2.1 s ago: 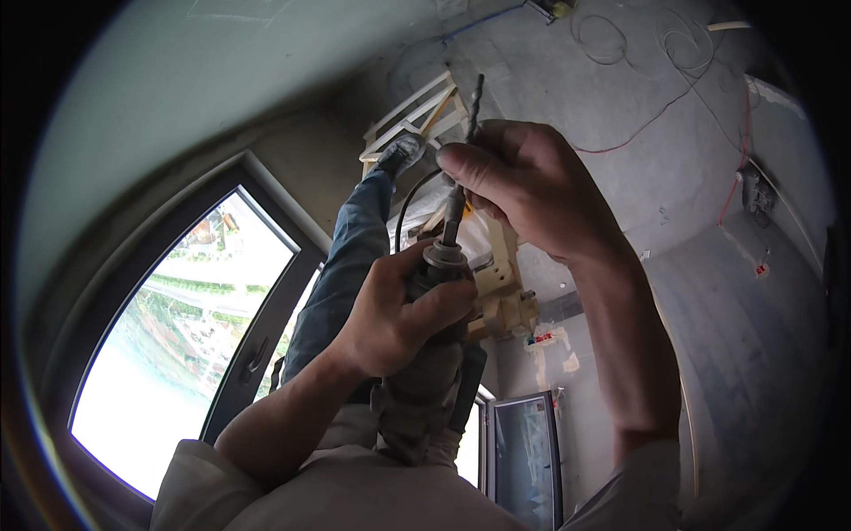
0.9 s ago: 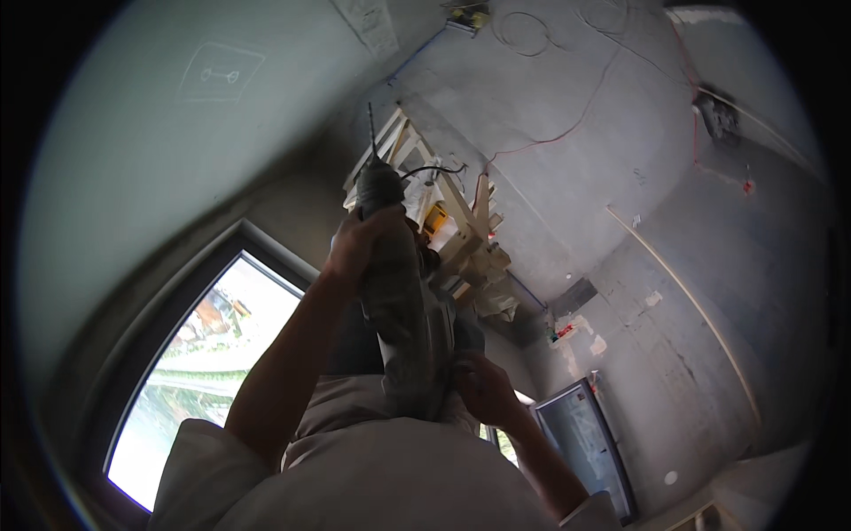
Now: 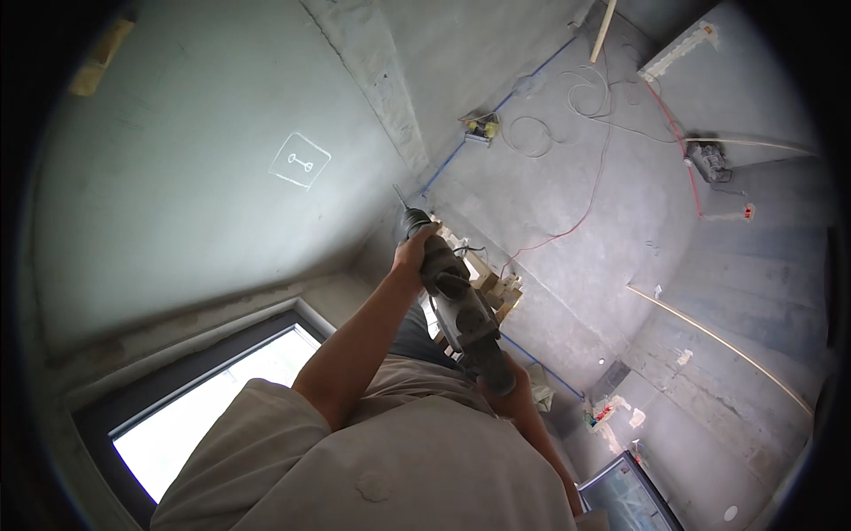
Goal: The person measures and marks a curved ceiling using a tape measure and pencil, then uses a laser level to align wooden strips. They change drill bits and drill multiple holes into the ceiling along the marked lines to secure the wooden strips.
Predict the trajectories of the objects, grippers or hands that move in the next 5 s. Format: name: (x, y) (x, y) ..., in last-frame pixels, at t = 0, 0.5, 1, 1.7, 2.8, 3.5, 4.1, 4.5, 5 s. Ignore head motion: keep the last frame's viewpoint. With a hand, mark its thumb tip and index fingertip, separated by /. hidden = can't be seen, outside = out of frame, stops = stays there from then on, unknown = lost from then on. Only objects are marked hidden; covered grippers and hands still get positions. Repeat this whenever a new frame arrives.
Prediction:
rotary hammer drill: (459, 303) (497, 287) (510, 300) (491, 299) (443, 266) hidden hidden hidden (317, 296)
left hand: (432, 224)/(433, 236) (451, 224)/(455, 233) (318, 317)/(321, 327) (365, 312)/(367, 312) unknown
right hand: (477, 384)/(484, 352) (518, 347)/(520, 326) (519, 320)/(521, 293) (501, 320)/(496, 291) (460, 286)/(464, 280) (314, 335)/(314, 315) (268, 337)/(273, 326) (259, 354)/(260, 341) (320, 296)/(320, 285)

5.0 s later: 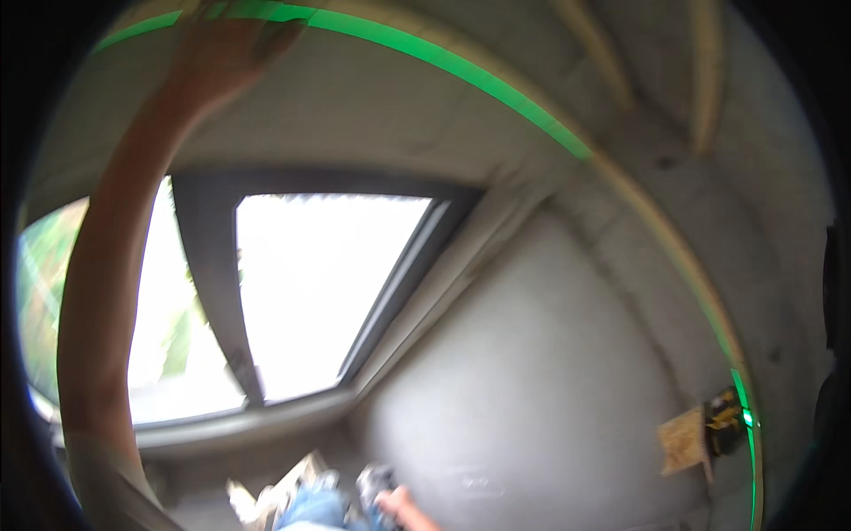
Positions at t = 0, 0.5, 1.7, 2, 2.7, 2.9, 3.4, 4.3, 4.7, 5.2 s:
rotary hammer drill: (378, 494) (370, 523) (314, 481) (257, 490) outside outside outside (142, 525) (145, 523) (172, 515)
right hand: (378, 499)/(385, 499) (398, 514)/(396, 513) (321, 488)/(321, 482) (285, 520)/(277, 502) outside outside outside outside/(290, 527) outside outside

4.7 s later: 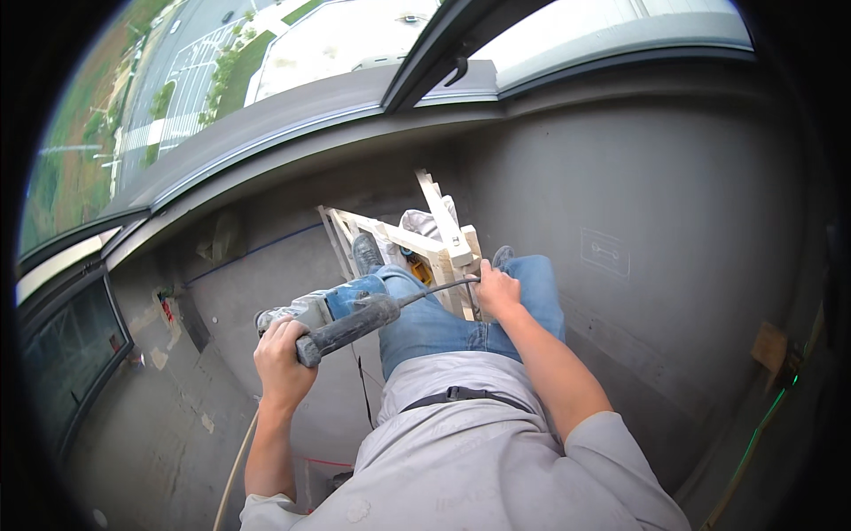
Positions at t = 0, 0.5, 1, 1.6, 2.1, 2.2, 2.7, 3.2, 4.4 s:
rotary hammer drill: (319, 316) (382, 283) (402, 269) (396, 275) (376, 291) (368, 292) (376, 326) hidden (749, 194)
black power cord: (441, 287) (490, 309) (511, 314) (544, 343) (528, 291) (532, 266) (487, 258) hidden (653, 336)
left hand: (308, 344)/(305, 335) (354, 310)/(358, 300) (371, 294)/(378, 283) (364, 301)/(370, 289) (353, 320)/(354, 311) (349, 325)/(348, 315) (377, 345)/(374, 339) (448, 342)/(452, 323) (746, 189)/(755, 141)
right hand: (472, 278)/(487, 272) (547, 302)/(546, 304) (590, 305)/(581, 312) (643, 365)/(626, 370) (592, 345)/(581, 351) (596, 327)/(590, 331) (570, 339)/(573, 333) (463, 349)/(448, 330) (733, 247)/(732, 211)

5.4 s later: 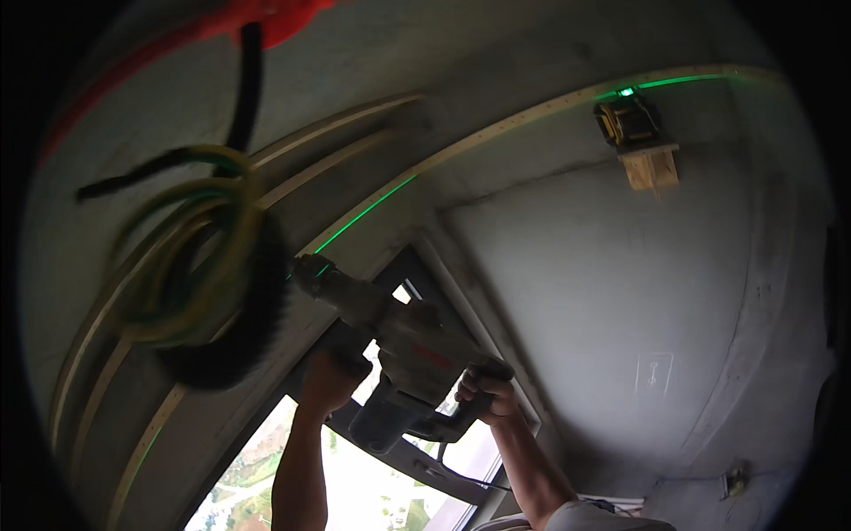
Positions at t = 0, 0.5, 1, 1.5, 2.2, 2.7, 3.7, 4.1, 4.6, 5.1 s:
rotary hammer drill: (415, 356) (420, 345) (420, 372) (412, 387) (406, 343) (374, 315) (365, 323) stops
black power cord: (455, 474) (450, 466) hidden hidden (414, 437) (391, 426) (377, 437) (369, 443) (363, 425) (365, 425)
left hand: (368, 366)/(356, 368) (378, 356)/(366, 358) (386, 383)/(371, 388) (382, 392)/(369, 394) (352, 373)/(343, 336) (307, 350)/(290, 312) (297, 350)/(287, 313) stops
right hand: (482, 381)/(474, 373) (478, 379)/(466, 370) (473, 391)/(457, 384) (463, 408)/(446, 401) (458, 381)/(433, 367) (429, 343)/(409, 335) (421, 355)/(397, 346) (423, 367)/(395, 352) stops

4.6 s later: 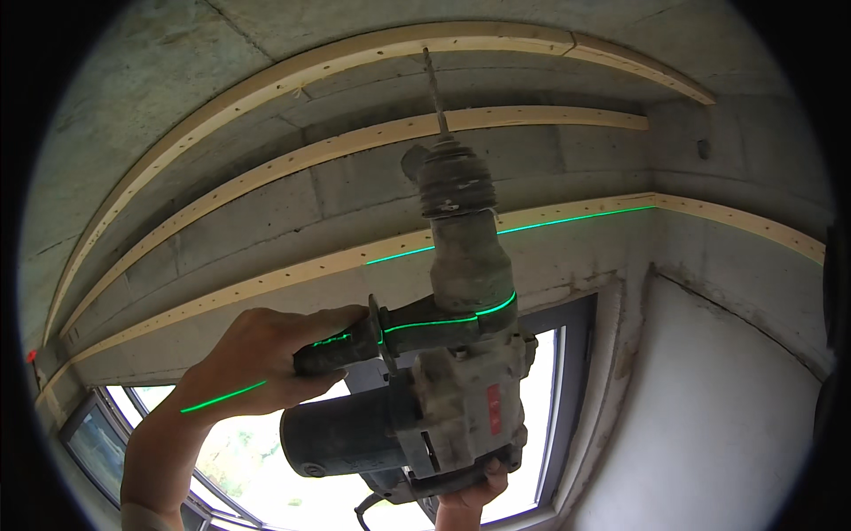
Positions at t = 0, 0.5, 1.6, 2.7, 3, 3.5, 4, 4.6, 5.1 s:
rotary hammer drill: (465, 392) (468, 388) (477, 376) (479, 384) (476, 385) (472, 392) (439, 413) (396, 406) (385, 406)
black power cord: (362, 512) (366, 510) (362, 525) (352, 530) outside outside outside outside outside
left hand: (337, 376)/(360, 314) (342, 378)/(364, 313) (334, 365)/(364, 306) (332, 352)/(333, 311) (332, 348)/(332, 308) (331, 352)/(330, 317) (298, 388)/(293, 363) (270, 388)/(263, 358) (262, 394)/(255, 364)
right hand: (492, 460)/(483, 422) (496, 459)/(485, 414) (512, 452)/(504, 424) (512, 462)/(501, 447) (520, 481)/(511, 461) (508, 476)/(495, 447) (475, 481)/(465, 440) (444, 476)/(426, 451) (436, 473)/(421, 444)

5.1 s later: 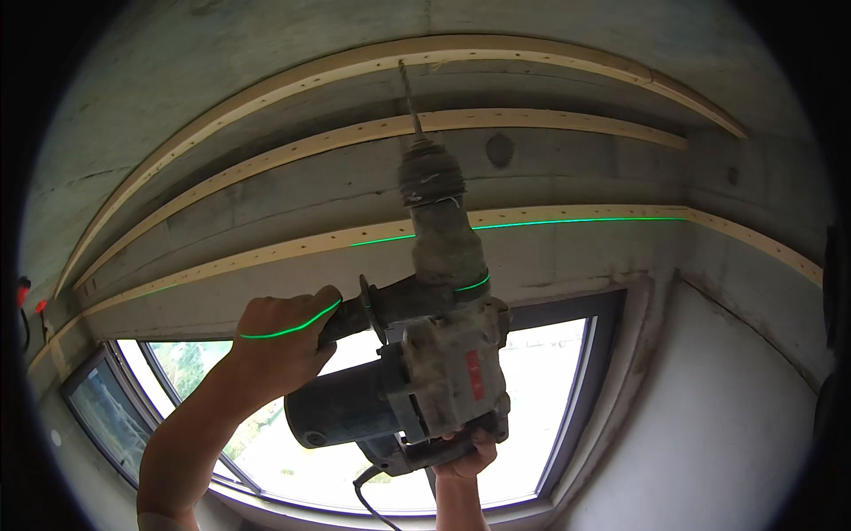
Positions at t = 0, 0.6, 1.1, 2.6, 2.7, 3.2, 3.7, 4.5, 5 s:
left hand: (327, 341)/(327, 308) (328, 335)/(328, 306) (323, 331)/(323, 303) (325, 328)/(327, 301) (329, 327)/(329, 299) (330, 328)/(334, 296) (331, 326)/(334, 292) (334, 312)/(338, 281) (333, 315)/(342, 278)
right hand: (481, 434)/(469, 406) (481, 436)/(473, 425) (481, 436)/(470, 413) (481, 427)/(471, 405) (483, 430)/(474, 410) (490, 432)/(479, 411) (486, 429)/(473, 415) (488, 431)/(475, 427) (482, 426)/(471, 418)

